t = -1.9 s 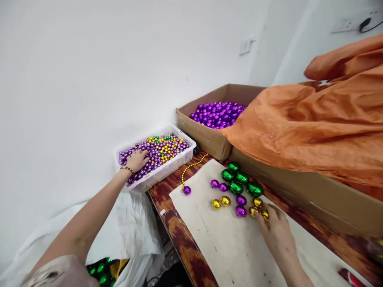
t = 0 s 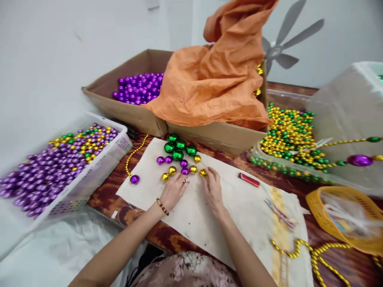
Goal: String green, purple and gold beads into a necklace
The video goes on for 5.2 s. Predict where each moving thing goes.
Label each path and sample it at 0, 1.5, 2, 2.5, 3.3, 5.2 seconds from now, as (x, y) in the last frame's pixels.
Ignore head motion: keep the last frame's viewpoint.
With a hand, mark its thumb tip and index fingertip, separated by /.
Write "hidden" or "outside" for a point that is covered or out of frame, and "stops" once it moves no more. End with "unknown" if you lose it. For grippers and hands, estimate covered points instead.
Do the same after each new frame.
handful of small gold and green beads: hidden hidden hidden (284, 144) (213, 172) (212, 170)
left hand: (187, 181)/(189, 179) (225, 188)/(229, 184) (223, 192)/(228, 190) (223, 191)/(228, 191) (222, 192)/(224, 192) (214, 197)/(220, 196)
right hand: (204, 177)/(203, 169) (265, 150)/(261, 147) unknown

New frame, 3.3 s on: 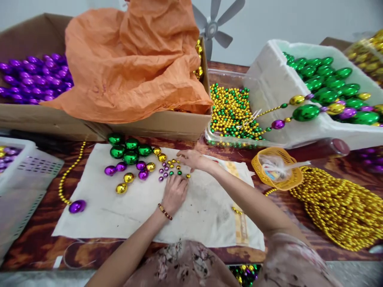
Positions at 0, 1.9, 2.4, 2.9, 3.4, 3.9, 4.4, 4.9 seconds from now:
handful of small green beads: hidden hidden hidden (203, 153) (179, 176) stops
left hand: (186, 184)/(189, 182) (180, 192)/(185, 189) (180, 192)/(185, 189) (181, 192)/(184, 190) (184, 199)/(188, 191) (183, 196)/(186, 188) (173, 216)/(176, 204) (128, 245)/(134, 233)
right hand: (177, 159)/(176, 158) (214, 141)/(211, 142) (212, 142)/(213, 144) (203, 157)/(201, 157) (185, 172)/(181, 168) (251, 200)/(244, 197) (233, 206)/(232, 206) (234, 205)/(234, 206)

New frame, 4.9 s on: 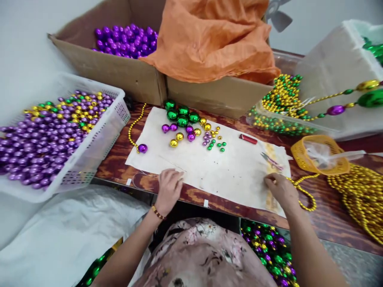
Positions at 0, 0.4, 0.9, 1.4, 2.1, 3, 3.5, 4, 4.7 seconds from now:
large purple oval bead: (142, 148) (142, 148) (142, 148) (177, 149) hidden (205, 150) (205, 150) (199, 149) (205, 154)
small green bead: hidden hidden hidden hidden hidden (203, 156) (206, 169) (214, 183) (211, 187)
long threaded needle: (174, 165) (174, 165) (188, 169) (203, 175) (227, 176) (217, 180) (215, 178) (215, 169) (210, 173)
left hand: (181, 179)/(184, 174) (150, 163)/(150, 157) (142, 151)/(139, 142) (179, 151)/(178, 144) (210, 150)/(207, 146) (203, 155)/(202, 153) (207, 161)/(205, 157) (203, 151)/(201, 143) (206, 157)/(203, 148)
right hand: (266, 179)/(265, 181) (196, 172)/(194, 173) (187, 168)/(185, 169) (208, 181)/(205, 181) (226, 192)/(221, 194) (222, 194)/(216, 196) (216, 188)/(212, 191) (218, 187)/(213, 190) (215, 192)/(212, 197)

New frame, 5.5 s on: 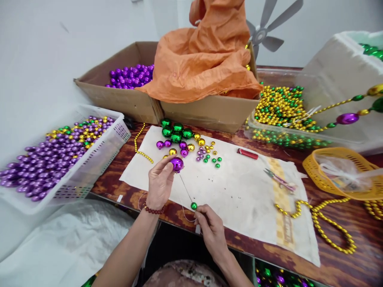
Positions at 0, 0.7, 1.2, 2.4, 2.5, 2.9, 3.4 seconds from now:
large purple oval bead: (177, 164) (184, 176) (202, 189) (204, 187) (203, 187) (201, 187) (211, 184)
small green bead: (194, 206) (190, 198) (211, 197) (215, 197) (212, 197) (209, 198) (222, 195)
small gold bead: hidden hidden hidden (207, 154) (203, 155) (201, 159) (215, 175)
long threaded needle: (186, 189) (190, 191) (198, 180) (196, 175) (196, 175) (194, 175) hidden
left hand: (174, 163)/(174, 156) (184, 178)/(184, 168) (203, 161)/(207, 160) (193, 153)/(194, 154) (191, 153)/(193, 155) (192, 156)/(192, 156) (206, 169)/(208, 169)
right hand: (198, 212)/(194, 217) (196, 207)/(191, 211) (205, 206)/(201, 211) (208, 206)/(202, 208) (207, 206)/(202, 207) (205, 207)/(200, 208) (203, 198)/(208, 195)

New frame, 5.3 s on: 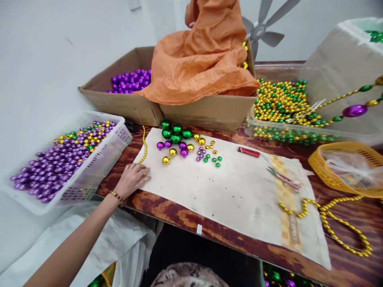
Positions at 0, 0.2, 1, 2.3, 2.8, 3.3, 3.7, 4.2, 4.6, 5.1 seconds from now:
large green oval bead: (166, 133) (166, 133) (192, 158) (218, 187) (218, 190) (199, 156) (195, 152) (197, 154) (210, 168) (225, 186)
long threaded needle: hidden (290, 179) (237, 170) (236, 171) (229, 171) (210, 182) (205, 184) (204, 184) (209, 187) (221, 172)
left hand: (148, 176)/(150, 171) (161, 154)/(160, 149) (191, 163)/(189, 150) (218, 196)/(223, 180) (217, 198)/(222, 183) (197, 158)/(195, 144) (193, 154)/(192, 141) (193, 155)/(193, 143) (207, 173)/(205, 156) (212, 181)/(214, 168)

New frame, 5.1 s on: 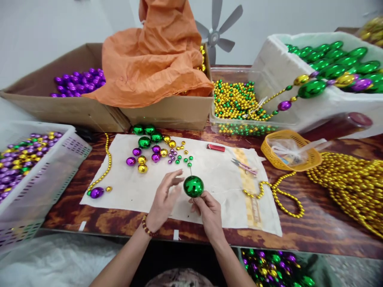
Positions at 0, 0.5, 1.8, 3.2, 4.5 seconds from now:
large green oval bead: (193, 187) (201, 185) (187, 191) (210, 195) (230, 210)
small light purple bead: hidden hidden (173, 163) (219, 195) (228, 195)
gold oval bead: (142, 168) (142, 168) (142, 168) (143, 169) (165, 164)
long threaded needle: (191, 172) (200, 169) (180, 176) (250, 156) (181, 186)
left hand: (181, 184)/(183, 170) (179, 163)/(179, 160) (174, 161)/(176, 158) (147, 172)/(139, 166) (166, 167)/(164, 157)
right hand: (194, 195)/(193, 202) (203, 197)/(201, 203) (195, 203)/(193, 210) (230, 180)/(225, 178) (193, 204)/(189, 205)

